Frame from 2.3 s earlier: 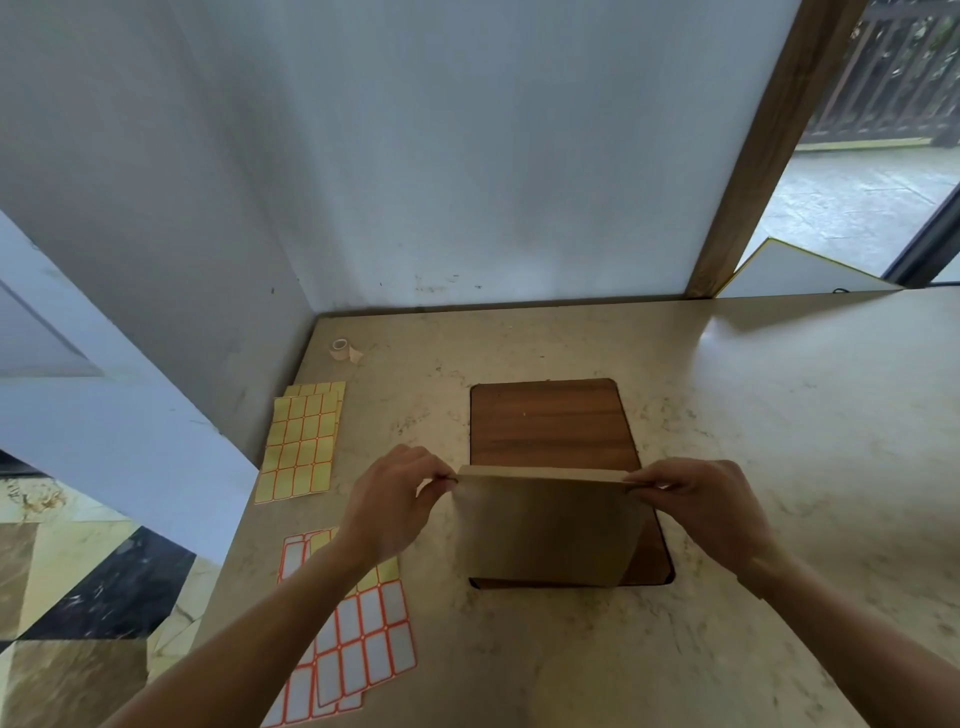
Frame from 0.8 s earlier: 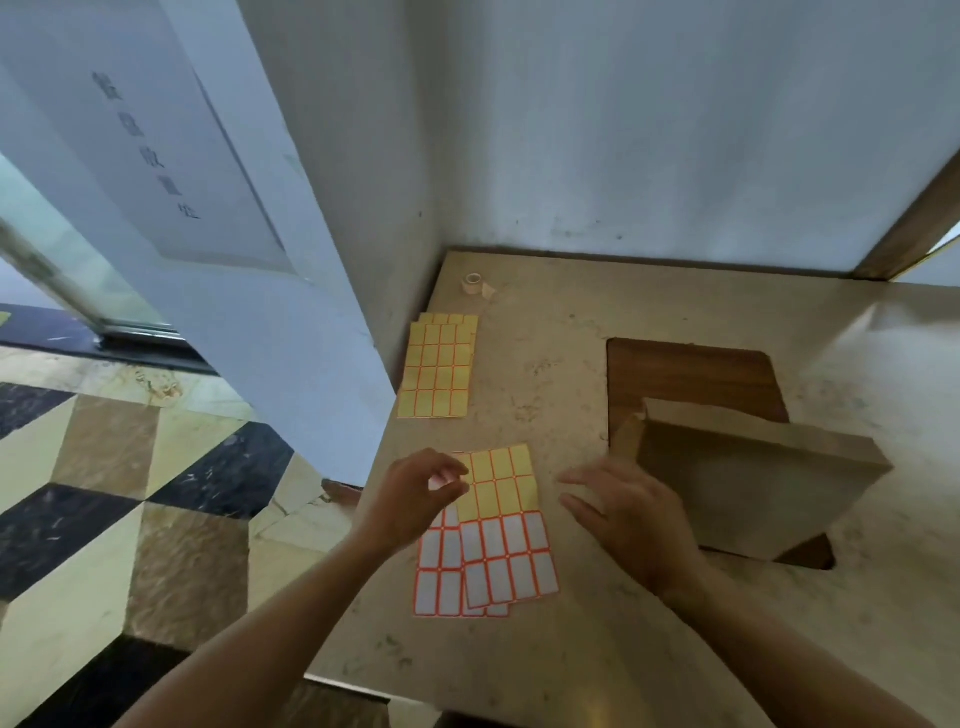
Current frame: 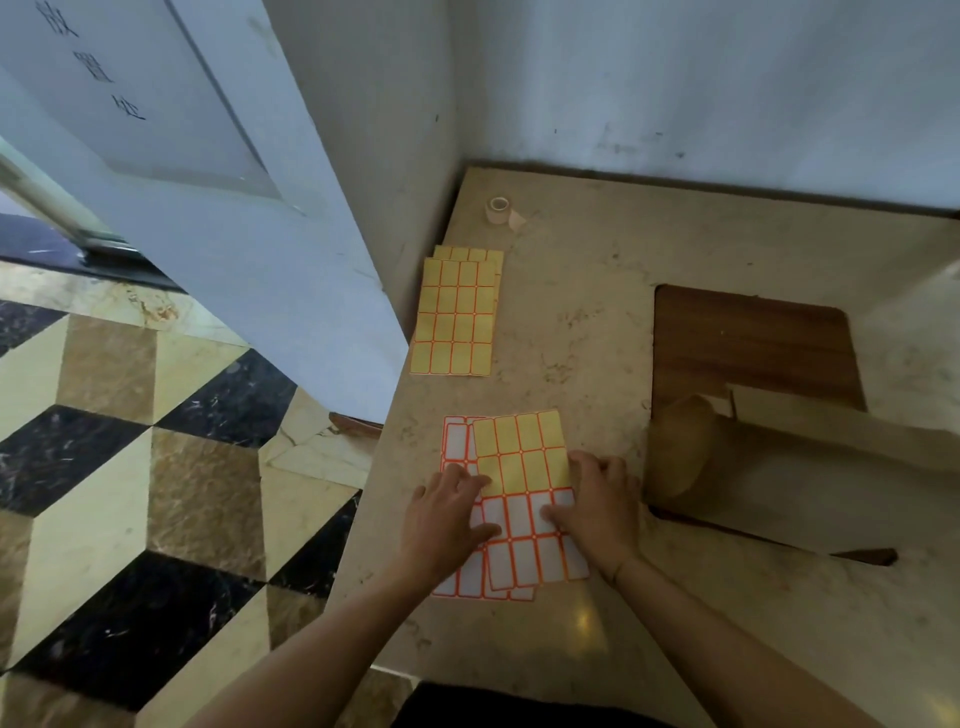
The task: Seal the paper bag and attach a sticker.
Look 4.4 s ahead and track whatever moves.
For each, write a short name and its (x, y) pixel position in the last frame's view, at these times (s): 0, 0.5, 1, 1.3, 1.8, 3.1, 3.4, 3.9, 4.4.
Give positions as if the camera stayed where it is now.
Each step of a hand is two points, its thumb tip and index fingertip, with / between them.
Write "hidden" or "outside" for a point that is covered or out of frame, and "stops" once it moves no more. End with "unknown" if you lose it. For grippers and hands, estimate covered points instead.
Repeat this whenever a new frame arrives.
half-used sheet of red-bordered stickers: (528, 497) (529, 497) (538, 492) (560, 516) (599, 563) (593, 572) (576, 571) (609, 562) (612, 552)
left hand: (500, 522)/(487, 476) (500, 527)/(484, 481) (517, 523)/(506, 482) (584, 511)/(571, 484) (592, 542)/(589, 523) (573, 523)/(585, 529) (607, 547)/(591, 516) (589, 521)/(599, 510) (581, 512)/(592, 513)
right hand: (542, 508)/(568, 458) (552, 521)/(558, 483) (579, 526)/(572, 516) (590, 504)/(587, 502) (612, 543)/(603, 532) (610, 545)/(597, 541) (611, 544)/(594, 536) (610, 525)/(592, 522) (606, 519)/(591, 519)

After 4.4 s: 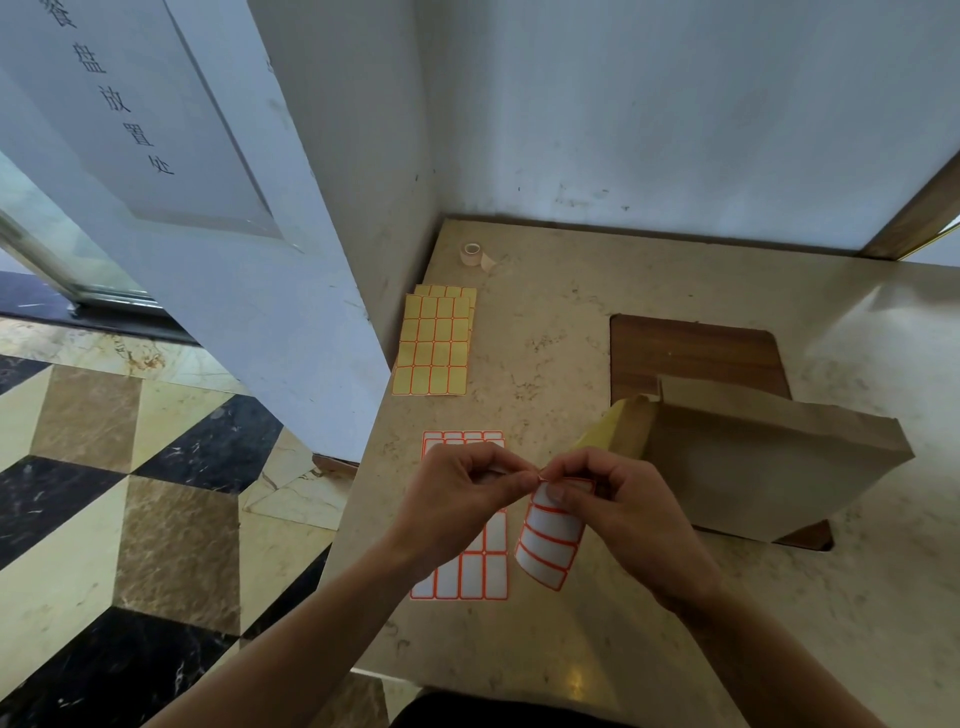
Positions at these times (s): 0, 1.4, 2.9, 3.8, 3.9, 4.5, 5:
brown paper bag: (761, 458) (761, 458) (717, 461) (715, 469) (712, 470) (716, 482) (710, 484)
half-used sheet of red-bordered stickers: (561, 507) (502, 476) (524, 514) stops
small white sticker: hidden (457, 433) (735, 356) hidden hidden (782, 436) (782, 442)
left hand: (534, 474)/(541, 472) (438, 429)/(443, 436) (711, 353)/(709, 348) (754, 407)/(763, 404) (761, 417)/(766, 410) (787, 427)/(764, 429) (755, 442)/(773, 433)
right hand: (555, 480)/(542, 477) (554, 446)/(546, 443) (821, 448)/(814, 406) (819, 458)/(792, 460) (816, 454)/(792, 458) (814, 443)/(790, 459) (798, 441)/(775, 419)

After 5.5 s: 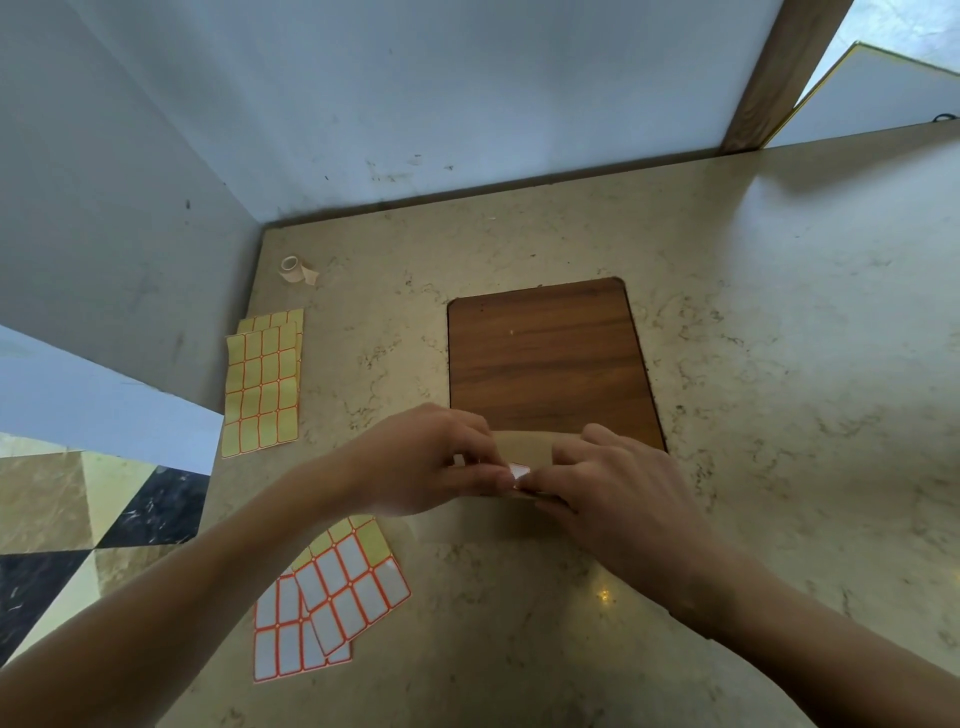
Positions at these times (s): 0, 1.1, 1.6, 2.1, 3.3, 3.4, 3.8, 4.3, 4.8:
brown paper bag: (513, 506) (518, 504) (519, 501) (517, 498) (523, 496) (523, 497) (516, 497) (516, 506) (442, 531)
small white sticker: (519, 473) (509, 474) (503, 474) (503, 473) (508, 458) (510, 454) (501, 450) hidden hidden
left hand: (512, 482)/(514, 475) (495, 486)/(520, 438) (495, 484)/(523, 445) (495, 475)/(526, 439) (457, 475)/(459, 458) (434, 473)/(436, 460) (400, 470)/(403, 455) (395, 457)/(402, 451) (231, 491)/(230, 481)
right hand: (527, 500)/(516, 487) (543, 517)/(517, 487) (540, 497)/(496, 451) (544, 499)/(497, 457) (578, 477)/(570, 459) (604, 471)/(592, 452) (635, 461)/(623, 442) (634, 453)/(630, 437) (575, 396)/(565, 373)

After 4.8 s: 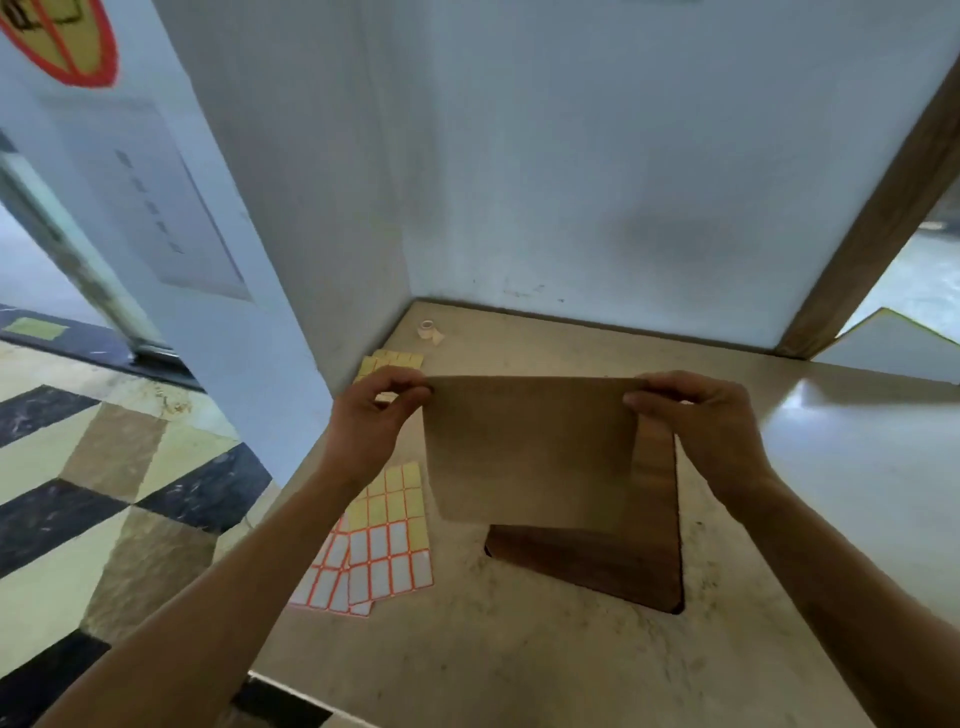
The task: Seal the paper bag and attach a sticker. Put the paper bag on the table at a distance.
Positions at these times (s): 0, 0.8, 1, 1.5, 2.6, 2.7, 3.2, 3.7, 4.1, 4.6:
brown paper bag: (530, 452) outside hidden hidden hidden hidden hidden hidden hidden hidden
left hand: (423, 390)/(430, 381) outside unknown
right hand: (630, 396)/(629, 379) outside unknown

